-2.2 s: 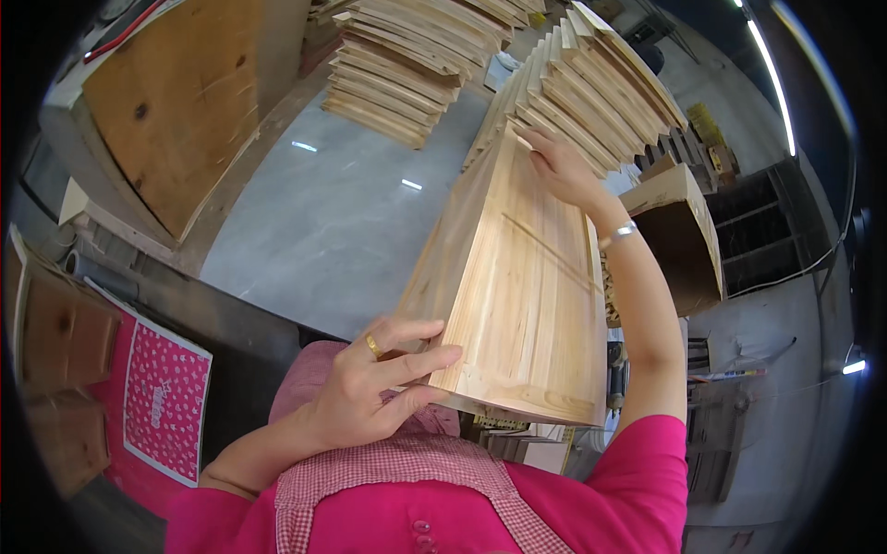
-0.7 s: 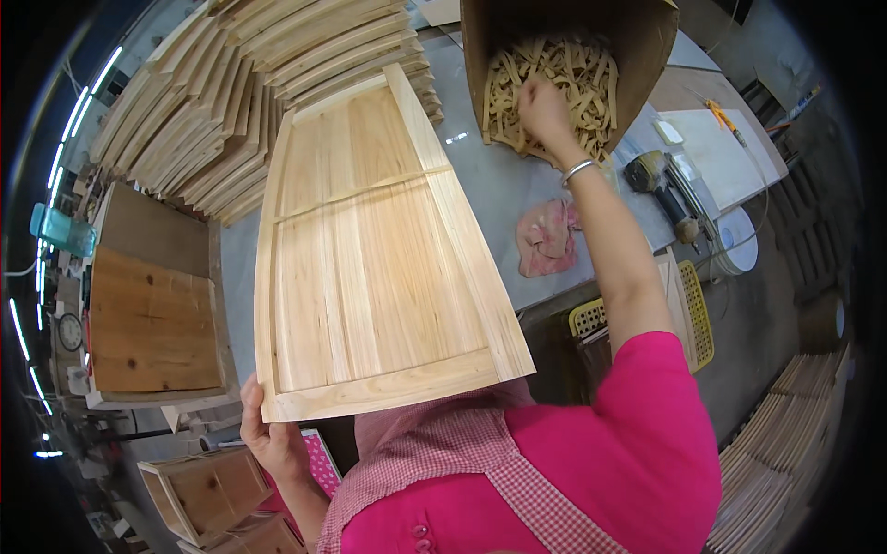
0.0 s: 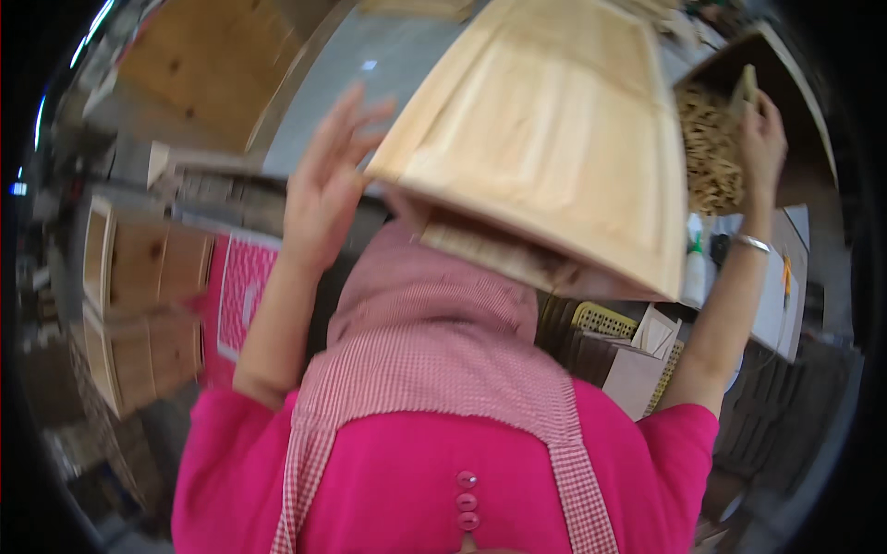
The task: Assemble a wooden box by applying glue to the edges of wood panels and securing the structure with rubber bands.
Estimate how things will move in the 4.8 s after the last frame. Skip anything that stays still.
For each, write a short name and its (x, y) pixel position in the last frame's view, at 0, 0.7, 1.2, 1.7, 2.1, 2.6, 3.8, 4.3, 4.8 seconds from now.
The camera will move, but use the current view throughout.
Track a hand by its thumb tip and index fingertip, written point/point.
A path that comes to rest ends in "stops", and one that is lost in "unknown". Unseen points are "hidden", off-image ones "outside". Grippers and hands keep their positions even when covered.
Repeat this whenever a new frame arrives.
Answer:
wooden box: (541, 152) (537, 189) (548, 145) stops
pink rag: hidden hidden hidden (615, 333) (656, 322) hidden hidden hidden hidden
tan rubber band: (747, 89) (657, 287) hidden hidden hidden hidden (473, 331) (473, 261) (520, 203)
left hand: (362, 172)/(369, 99) (421, 236)/(419, 225) (422, 296)/(438, 291) (592, 339)/(590, 336) (592, 341)/(595, 336) (516, 381)/(550, 346) (374, 370)/(340, 330) (361, 237)/(379, 219) (334, 203)/(347, 180)
right hand: (747, 104)/(752, 90) (667, 265)/(660, 267) (655, 224)/(663, 210) (624, 342)/(628, 323) (694, 310)/(694, 303) (729, 229)/(732, 216) (533, 412)/(568, 392) (588, 298)/(595, 306) (642, 308)/(653, 291)

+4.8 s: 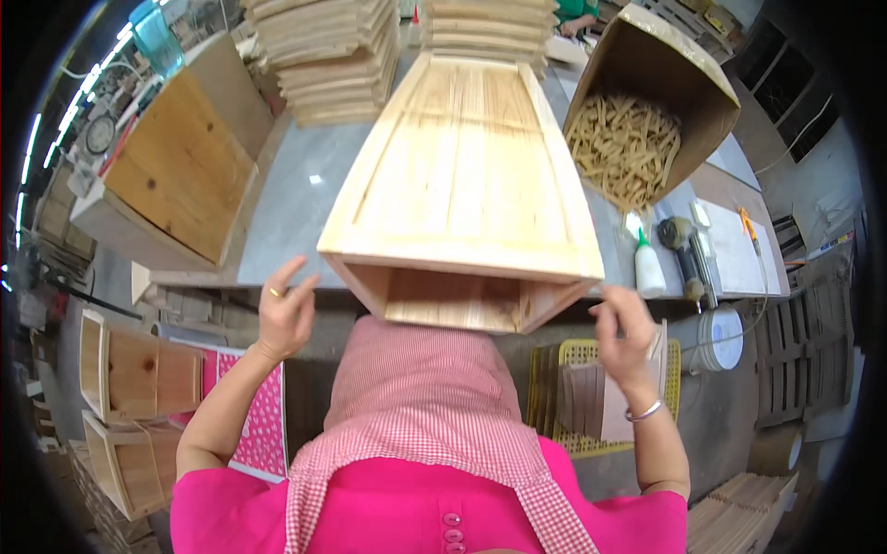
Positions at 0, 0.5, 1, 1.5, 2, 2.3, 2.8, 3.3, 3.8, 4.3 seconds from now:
wooden box: (464, 194) (461, 183) (464, 188) (432, 66) (443, 86) (398, 115) (407, 105) (410, 112) (413, 111) (400, 80)
left hand: (305, 297)/(312, 274) (418, 100)/(399, 113) (421, 96)/(405, 115) (347, 47)/(318, 62) (357, 98)/(337, 97) (313, 148)/(312, 158) (198, 120)/(196, 90) (551, 8)/(519, 15) (567, 13)/(555, 8) (255, 20)/outside
right hand: (601, 309)/(603, 289) (538, 99)/(534, 117) (524, 105)/(541, 131) (555, 50)/(580, 30) (541, 127)/(547, 111) (479, 150)/(525, 99) (581, 161)/(579, 170) (500, 154)/(492, 166) (550, 154)/(552, 174) (555, 25)/outside

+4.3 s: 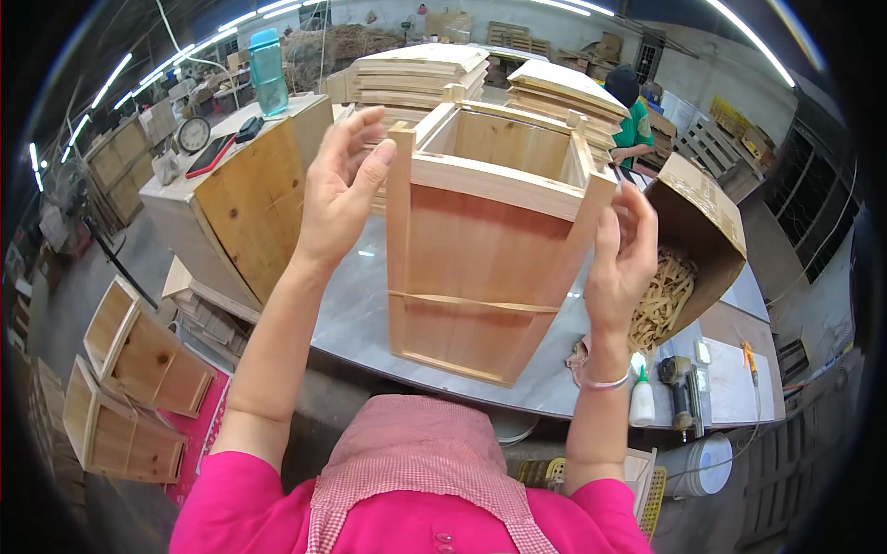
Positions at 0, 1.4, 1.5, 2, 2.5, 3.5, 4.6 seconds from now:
wooden box: (482, 242) (396, 226) (374, 236) (386, 286) (439, 300) (438, 285) (417, 305)
left hand: (390, 153)/(385, 117) (346, 290)/(335, 265) (349, 325)/(336, 304) (409, 392)/(422, 385) (433, 398)/(445, 404) (433, 322)/(433, 301) (433, 371)/(433, 363)
right hand: (597, 215)/(613, 190) (491, 213)/(514, 200) (468, 216)/(490, 195) (460, 293)/(437, 250) (505, 337)/(472, 308) (409, 360)/(396, 327) (410, 356)/(396, 323)

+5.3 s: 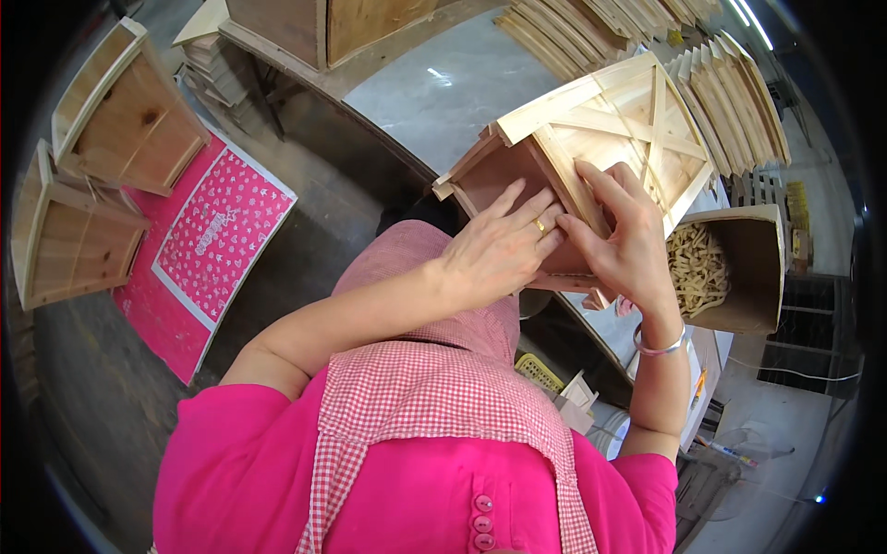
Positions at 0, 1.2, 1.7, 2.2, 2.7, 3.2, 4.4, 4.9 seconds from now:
wooden box: (582, 166) (592, 179) (588, 202) (598, 191) (611, 178) (709, 209) (709, 127) (721, 139)
left hand: (537, 266)/(555, 227) (481, 189)/(489, 150) (498, 144)/(508, 114) (487, 132)/(503, 107) (483, 139)/(505, 107) (754, 34)/(736, 34) outside/(707, 16) (701, 6)/(708, 34)
right hand: (571, 222)/(581, 172) (566, 231)/(574, 180) (625, 230)/(647, 198) (579, 284)/(615, 269) (570, 288)/(617, 269) (816, 269)/(795, 258) (780, 143)/(775, 154) (771, 145)/(767, 160)

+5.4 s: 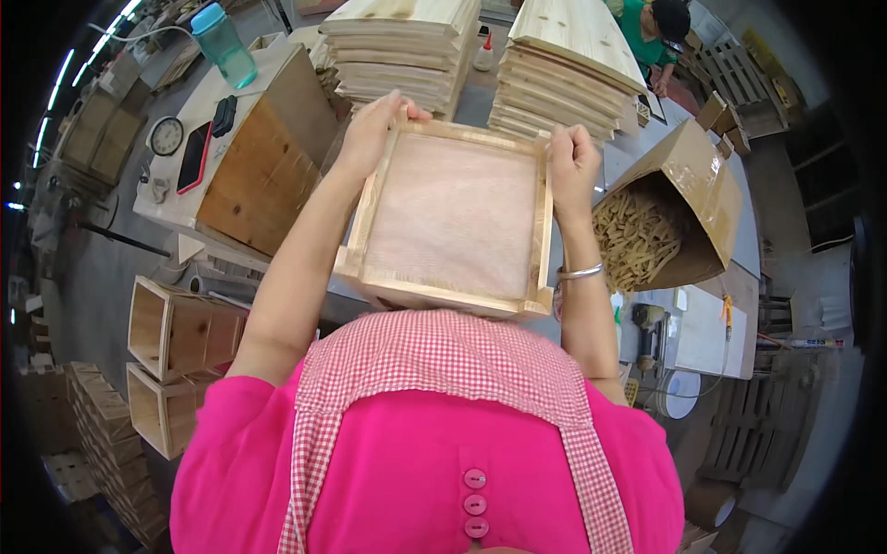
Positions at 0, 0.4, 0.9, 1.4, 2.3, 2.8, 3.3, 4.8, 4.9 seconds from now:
wooden box: (455, 215) (451, 210) (444, 177) (406, 179) (414, 192) (422, 190) (421, 195) (383, 213) (383, 213)
pink rag: (564, 303) (564, 303) (564, 303) hidden hidden (573, 291) (553, 279) (117, 163) (149, 136)
left hand: (396, 91)/(415, 112) (399, 94)/(414, 115) (319, 110)/(346, 114) (271, 208)/(298, 205) (357, 84)/(380, 102) (329, 91)/(342, 98) (329, 109)/(310, 112) (258, 87)/(301, 65) (232, 81)/(263, 63)
right hand: (554, 128)/(555, 150) (560, 126)/(556, 147) (564, 166)/(554, 172) (512, 96)/(519, 121) (513, 98)/(511, 120) (542, 261)/(553, 249) (551, 267)/(556, 262) (278, 151)/(266, 111) (308, 189)/(293, 135)

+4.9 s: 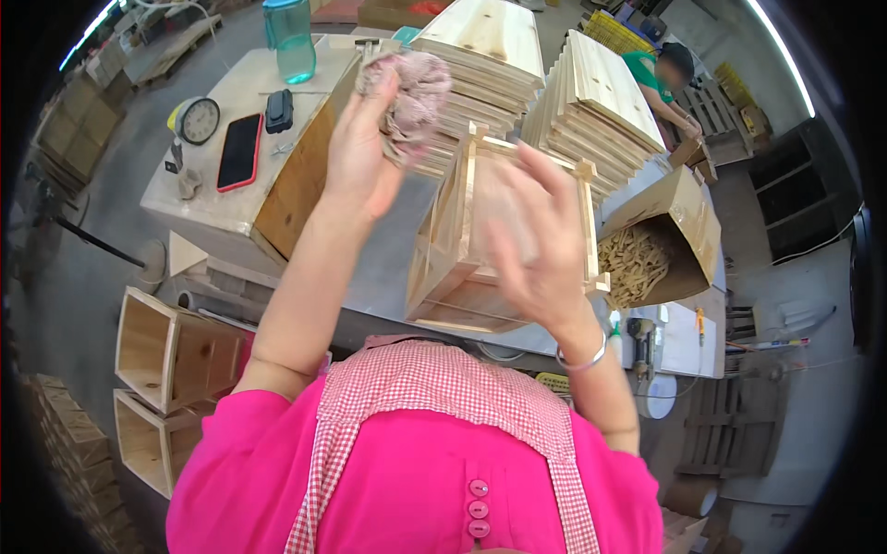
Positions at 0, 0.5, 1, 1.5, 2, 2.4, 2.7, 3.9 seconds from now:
wooden box: (492, 235) (477, 227) (466, 219) (500, 232) (558, 260) (566, 239) (561, 237) (520, 217)
pink rag: (409, 100) (485, 105) (472, 245) (418, 225) (644, 292) (567, 316) (590, 323) (576, 327)
left hand: (387, 73)/(416, 67) (485, 111)/(500, 116) (459, 271)/(463, 231) (397, 241)/(394, 206) (561, 300)/(590, 276) (590, 301)/(611, 272) (584, 286)/(592, 277) (614, 295)/(633, 248)
right hand: (499, 219)/(509, 168) (538, 223)/(541, 220) (539, 218)/(541, 219) (540, 216)/(544, 218) (641, 294)/(666, 275) (568, 312)/(568, 312) (589, 321)/(590, 321) (614, 243)/(618, 246)

